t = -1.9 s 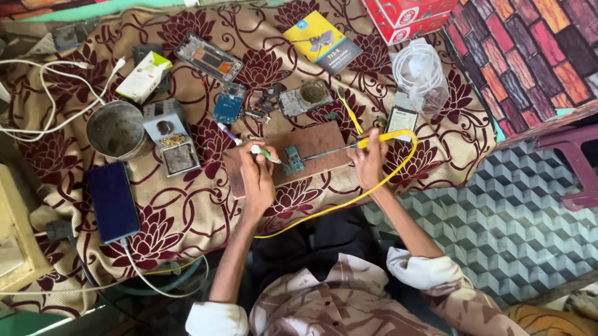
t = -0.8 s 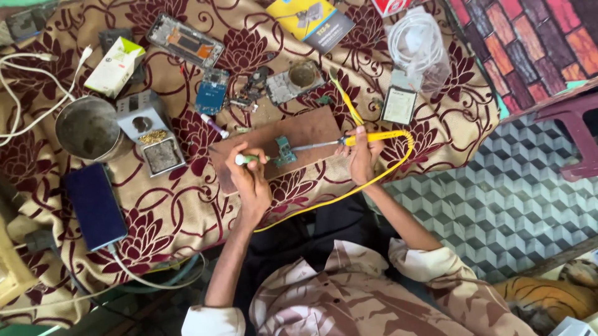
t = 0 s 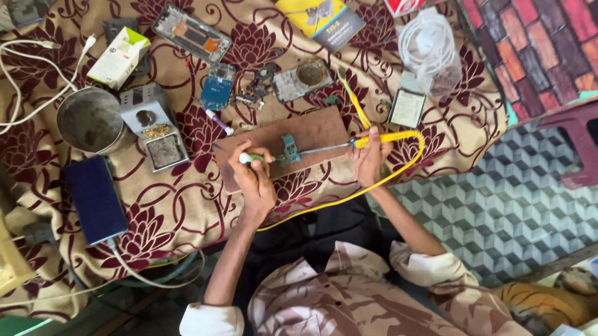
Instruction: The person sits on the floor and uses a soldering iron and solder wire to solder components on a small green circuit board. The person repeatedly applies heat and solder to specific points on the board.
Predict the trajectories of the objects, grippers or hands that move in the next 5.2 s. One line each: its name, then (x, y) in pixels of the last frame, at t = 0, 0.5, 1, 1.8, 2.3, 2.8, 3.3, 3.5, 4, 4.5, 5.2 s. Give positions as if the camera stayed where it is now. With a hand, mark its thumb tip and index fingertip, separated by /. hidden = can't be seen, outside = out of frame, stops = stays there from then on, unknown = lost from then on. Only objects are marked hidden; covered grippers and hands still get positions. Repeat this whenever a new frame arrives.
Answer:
right hand: (377, 131)/(363, 137) (379, 134)/(365, 137) (377, 129)/(364, 136) (381, 131)/(367, 134) (377, 129)/(365, 132) (382, 126)/(374, 127) (378, 125)/(362, 129) (378, 127)/(366, 129) (375, 127)/(366, 125) (379, 126)/(370, 124) (377, 123)/(363, 126)

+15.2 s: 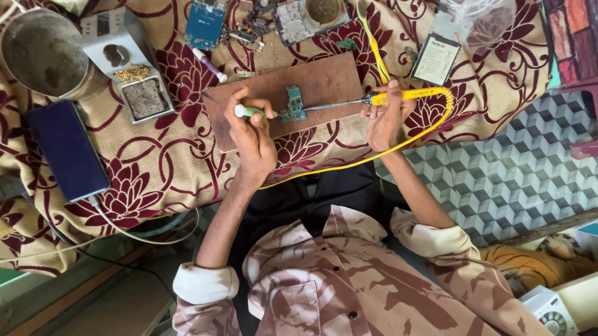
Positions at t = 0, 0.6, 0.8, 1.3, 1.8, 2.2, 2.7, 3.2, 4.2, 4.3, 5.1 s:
yellow soldering iron: (377, 99) (411, 96) (418, 111) (393, 103) (382, 106) (379, 104) (380, 103) (379, 102) (389, 80) (407, 48) (368, 1)
green screwdriver with white cap: (253, 112) (258, 120) (256, 122) (256, 117) (256, 111) (255, 109) (256, 107) (255, 107) (256, 102) (257, 101) (264, 96)
left hand: (253, 110)/(244, 88) (258, 122)/(250, 98) (256, 121)/(248, 99) (257, 118)/(248, 96) (257, 114)/(246, 90) (256, 108)/(247, 87) (257, 106)/(248, 85) (256, 106)/(247, 85) (258, 101)/(248, 80) (260, 100)/(251, 79) (265, 100)/(261, 76)
right hand: (394, 87)/(383, 90) (420, 102)/(413, 88) (443, 107)/(424, 105) (416, 89)/(402, 98) (400, 96)/(387, 99) (397, 94)/(384, 98) (398, 93)/(386, 96) (396, 92)/(385, 96) (411, 72)/(398, 74) (426, 45)/(412, 46) outside

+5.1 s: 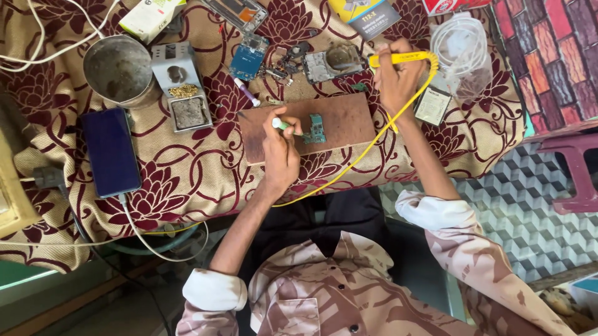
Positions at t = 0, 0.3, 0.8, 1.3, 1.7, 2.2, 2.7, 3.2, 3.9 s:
yellow soldering iron: (376, 61) (382, 46) (379, 46) (367, 49) (367, 44) (401, 99) (385, 127) (381, 127) (392, 121)
green screwdriver with white cap: (284, 127) (286, 127) (287, 125) (285, 124) (284, 121) (283, 121) (276, 118) (272, 116) (281, 121)
left hand: (284, 130)/(284, 109) (285, 131)/(284, 108) (285, 130)/(286, 108) (285, 128)/(285, 106) (283, 126)/(284, 104) (280, 123)/(282, 102) (277, 121)/(273, 100) (272, 116)/(272, 98) (282, 127)/(279, 103)
right hand: (384, 46)/(381, 60) (387, 28)/(388, 43) (386, 33)/(386, 45) (369, 33)/(363, 46) (363, 31)/(365, 50) (418, 102)/(407, 93) (406, 117)/(390, 123) (400, 122)/(392, 122) (407, 121)/(396, 114)

